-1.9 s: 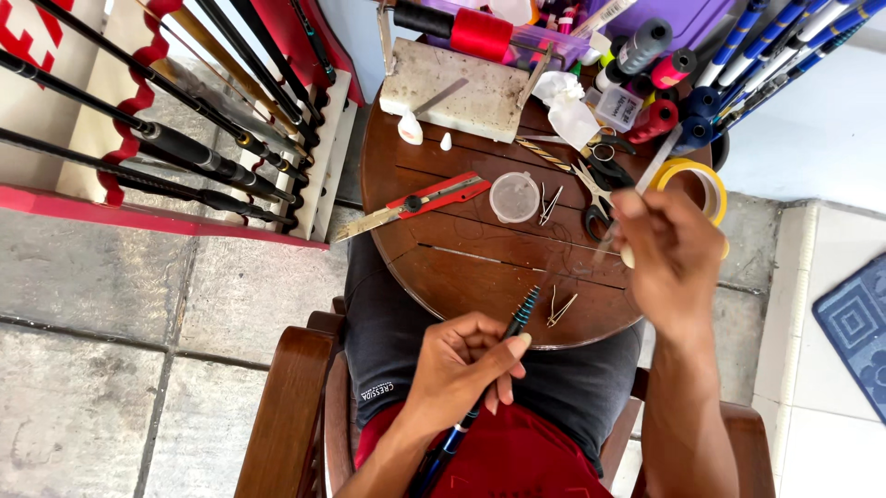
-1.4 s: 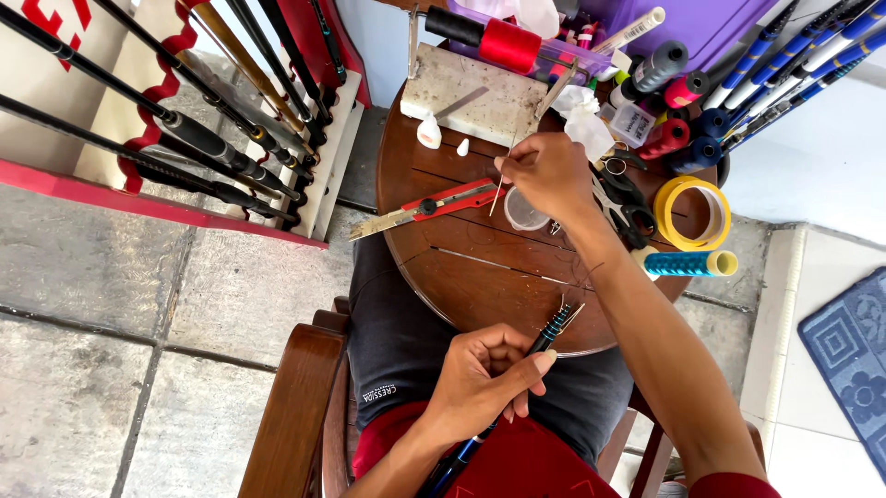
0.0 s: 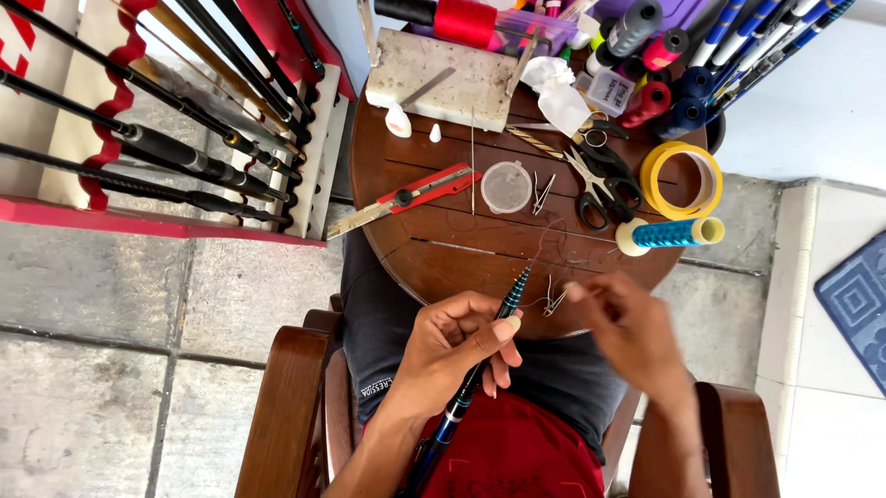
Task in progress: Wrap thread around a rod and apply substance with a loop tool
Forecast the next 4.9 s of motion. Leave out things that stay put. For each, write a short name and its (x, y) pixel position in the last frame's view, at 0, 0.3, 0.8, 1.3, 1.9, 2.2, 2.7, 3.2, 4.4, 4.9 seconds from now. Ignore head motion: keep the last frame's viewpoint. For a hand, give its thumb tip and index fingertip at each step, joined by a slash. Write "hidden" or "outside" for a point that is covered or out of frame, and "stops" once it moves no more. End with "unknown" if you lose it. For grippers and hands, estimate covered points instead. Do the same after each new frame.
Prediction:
black and blue telescopic fishing rod: (471, 378) (485, 385) (489, 391) (499, 402) (504, 403) (502, 406) (502, 406) (453, 384) (447, 391) (442, 390)
gold-toned nail clipper: (554, 299) (559, 294) (581, 356) (611, 361) (591, 365) (590, 368) (589, 368) (630, 315) (566, 296) (566, 296)
thin blue thread strand: (543, 299) (553, 312) (567, 315) (583, 324) (592, 319) (590, 321) (590, 321) (542, 309) (536, 340) (543, 340)
left hand: (513, 326)/(516, 326) (529, 321)/(523, 338) (548, 343)/(545, 314) (563, 357)/(561, 357) (568, 365)/(566, 368) (566, 365)/(562, 371) (567, 367)/(561, 373) (508, 331)/(510, 333) (503, 326)/(489, 336) (493, 324)/(483, 334)
right hand: (575, 291)/(584, 301) (538, 292)/(562, 287) (581, 369)/(581, 376) (609, 395)/(651, 361) (583, 395)/(626, 367) (585, 393)/(626, 370) (586, 392)/(625, 372) (631, 307)/(653, 278) (555, 346)/(551, 348) (571, 344)/(567, 343)

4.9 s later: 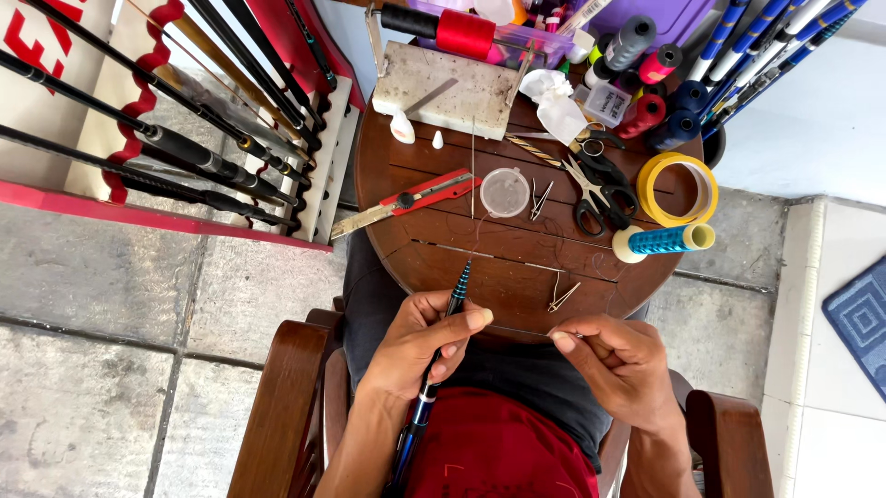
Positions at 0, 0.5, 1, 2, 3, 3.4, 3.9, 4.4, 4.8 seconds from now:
black and blue telescopic fishing rod: (433, 378) (430, 377) (438, 378) (474, 380) (489, 357) (496, 357) (469, 389) (475, 391) (480, 386)
thin blue thread strand: (533, 333) (527, 330) (540, 336) hidden (510, 265) (514, 268) (519, 272) (543, 329) (547, 322)
left hand: (484, 316)/(475, 326) (484, 310)/(480, 317) (443, 276)/(490, 266) (457, 283)/(495, 264) (518, 332)/(526, 316) (515, 348)/(524, 313) (517, 330)/(522, 313) (525, 333)/(526, 314) (525, 342)/(509, 298)
right hand: (560, 338)/(557, 338) (549, 340)/(549, 345) (570, 341)/(564, 336) (502, 333)/(495, 334) (531, 281)/(524, 283) (579, 240)/(570, 247) (536, 296)/(526, 299) (557, 327)/(559, 341) (561, 330)/(565, 336)

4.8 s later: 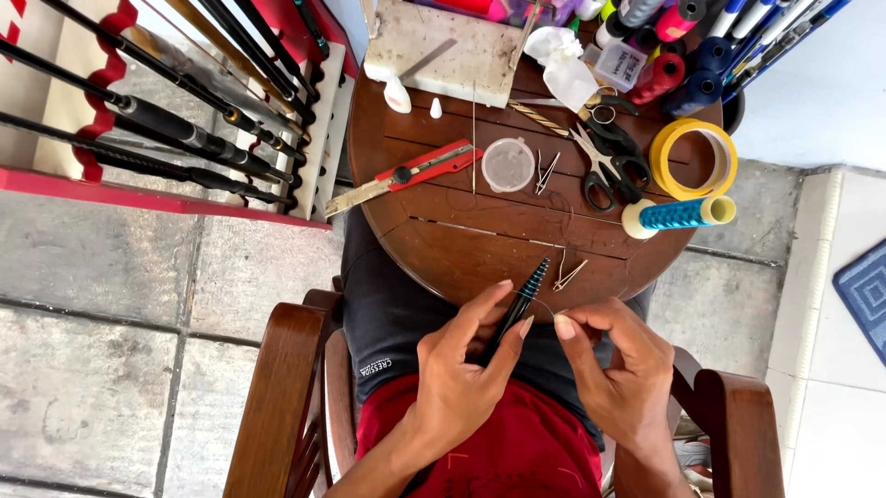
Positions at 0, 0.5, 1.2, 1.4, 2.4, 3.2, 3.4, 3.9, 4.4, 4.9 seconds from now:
black and blue telescopic fishing rod: (476, 376) (479, 375) (480, 376) (480, 374) (486, 377) (487, 379) (488, 380) (481, 366) (470, 357) (432, 349)
thin blue thread strand: (548, 308) (550, 316) (549, 315) (550, 316) (555, 322) (557, 324) (552, 324) (530, 317) (517, 305) (505, 294)
left hand: (524, 330)/(507, 283) (526, 332)/(502, 286) (526, 333)/(517, 296) (526, 334)/(516, 295) (528, 345)/(524, 309) (526, 350)/(523, 310) (526, 350)/(524, 312) (534, 341)/(516, 294) (507, 316)/(502, 278) (467, 312)/(457, 274)
right hand: (563, 318)/(568, 323) (563, 322)/(566, 326) (562, 322)/(565, 327) (564, 324)/(565, 330) (569, 326)/(571, 332) (572, 328)/(572, 333) (564, 326)/(564, 334) (529, 354)/(531, 354) (505, 357)/(508, 355) (493, 147)/(488, 134)

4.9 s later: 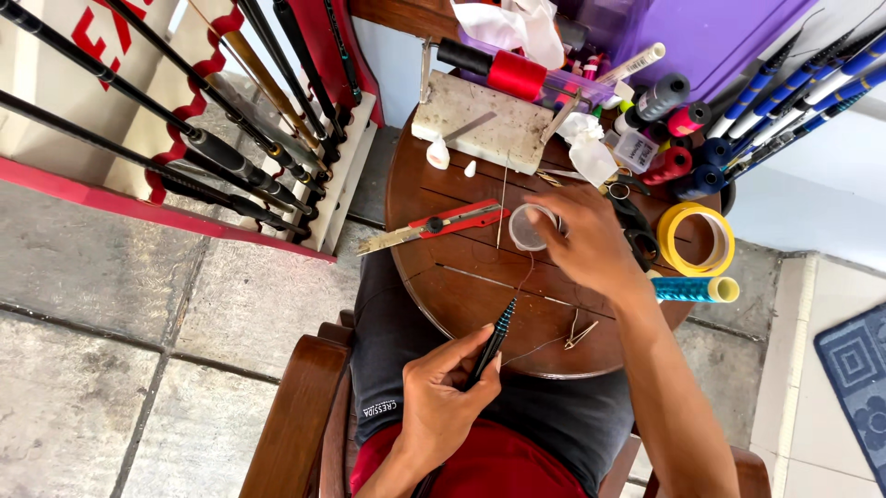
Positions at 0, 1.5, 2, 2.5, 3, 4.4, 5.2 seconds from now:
black and blue telescopic fishing rod: (464, 396) (467, 381) (467, 381) (471, 382) (499, 400) (484, 397) (460, 394)
thin pale applicator stick: (503, 198) (580, 259) (574, 259) (586, 261) (611, 367) (668, 325) (799, 255)
thin blue thread strand: (537, 349) (543, 333) (539, 330) (542, 336) hidden hidden (546, 326)
left hand: (499, 362)/(493, 326) (500, 341)/(491, 305) (501, 341)/(492, 306) (505, 343)/(497, 308) (533, 366)/(531, 330) (518, 364)/(515, 328) (494, 354)/(489, 320)
right hand: (532, 213)/(526, 200) (575, 259)/(573, 254) (569, 256)/(570, 253) (581, 257)/(581, 257) (613, 377)/(625, 370) (666, 338)/(670, 334) (760, 262)/(760, 265)

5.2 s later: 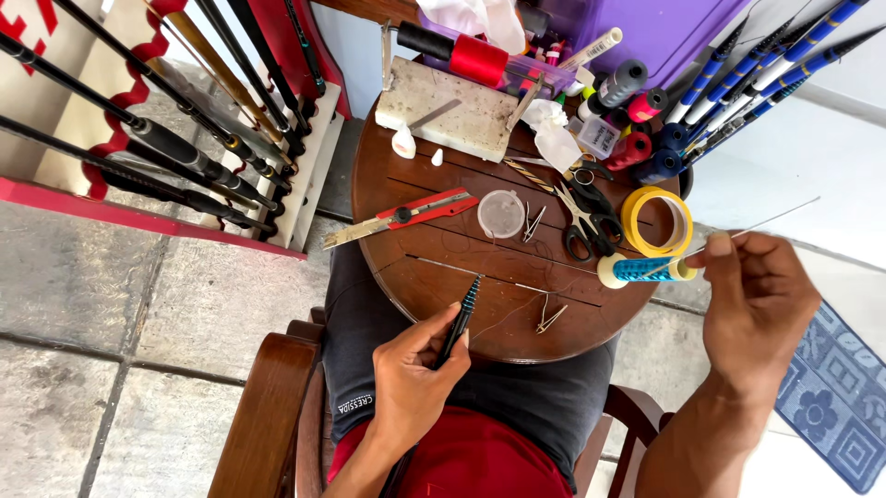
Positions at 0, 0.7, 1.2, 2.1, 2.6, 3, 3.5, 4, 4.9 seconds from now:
black and blue telescopic fishing rod: (432, 382) (440, 385) (452, 394) (474, 398) (478, 399) (474, 403) (471, 400) (474, 398) (477, 393)
thin pale applicator stick: (748, 230) (463, 184) (430, 234) stops
gold-toned nail clipper: (548, 317) (548, 317) (548, 317) (547, 317) (563, 339) (590, 326) (539, 320) (543, 317) (553, 319)
thin blue thread strand: (515, 310) (508, 338) hidden hidden hidden hidden hidden hidden hidden
left hand: (466, 340)/(459, 306) (475, 351)/(470, 316) (484, 362)/(480, 328) (517, 365)/(498, 316) (520, 360)/(515, 317) (519, 364)/(515, 325) (517, 356)/(516, 320) (522, 354)/(520, 316) (526, 356)/(526, 318)
right hand: (714, 238)/(714, 242) (458, 168)/(465, 188) (426, 231)/(445, 247) (542, 324)/(563, 322) (564, 345)/(563, 346) (611, 346)/(596, 330) (558, 345)/(533, 300) (564, 345)/(538, 300) (573, 332)/(554, 309)

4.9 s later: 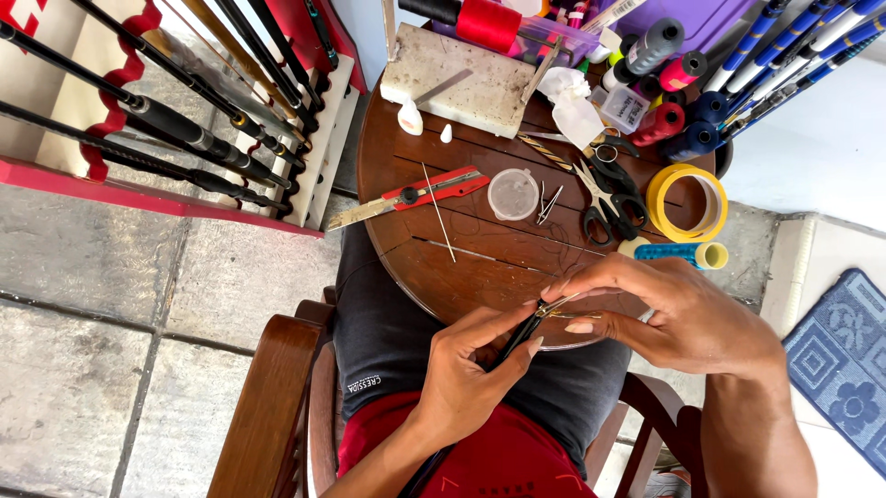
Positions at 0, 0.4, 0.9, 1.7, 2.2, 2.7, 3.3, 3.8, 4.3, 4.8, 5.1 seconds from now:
black and blue telescopic fishing rod: (479, 380) (475, 374) (461, 363) (481, 381) (479, 381) (475, 383) (471, 390) (476, 392) (483, 391) stops
gold-toned nail clipper: (562, 306) (605, 245) (617, 303) (576, 304) stops
thin blue thread strand: hidden (558, 278) (540, 288) (546, 314) (550, 330) (558, 337) (563, 343) stops
left hand: (533, 343)/(534, 304) (523, 336)/(507, 276) (502, 323)/(480, 266) (525, 349)/(521, 310) (519, 347)/(506, 295) (516, 349)/(512, 305) (509, 345)/(516, 336) (505, 344)/(528, 336) (518, 354)/(512, 355) (527, 364)/(507, 344) (515, 349)/(528, 351)
right hand: (583, 321)/(563, 296) (620, 275)/(620, 232) (618, 293)/(616, 257) (574, 322)/(572, 300) (562, 339)/(564, 356) (579, 347)/(583, 361) (591, 354)/(592, 367) (592, 357)/(593, 366) (589, 352)/(593, 365) (584, 353)/(586, 365) (584, 353)/(585, 362)

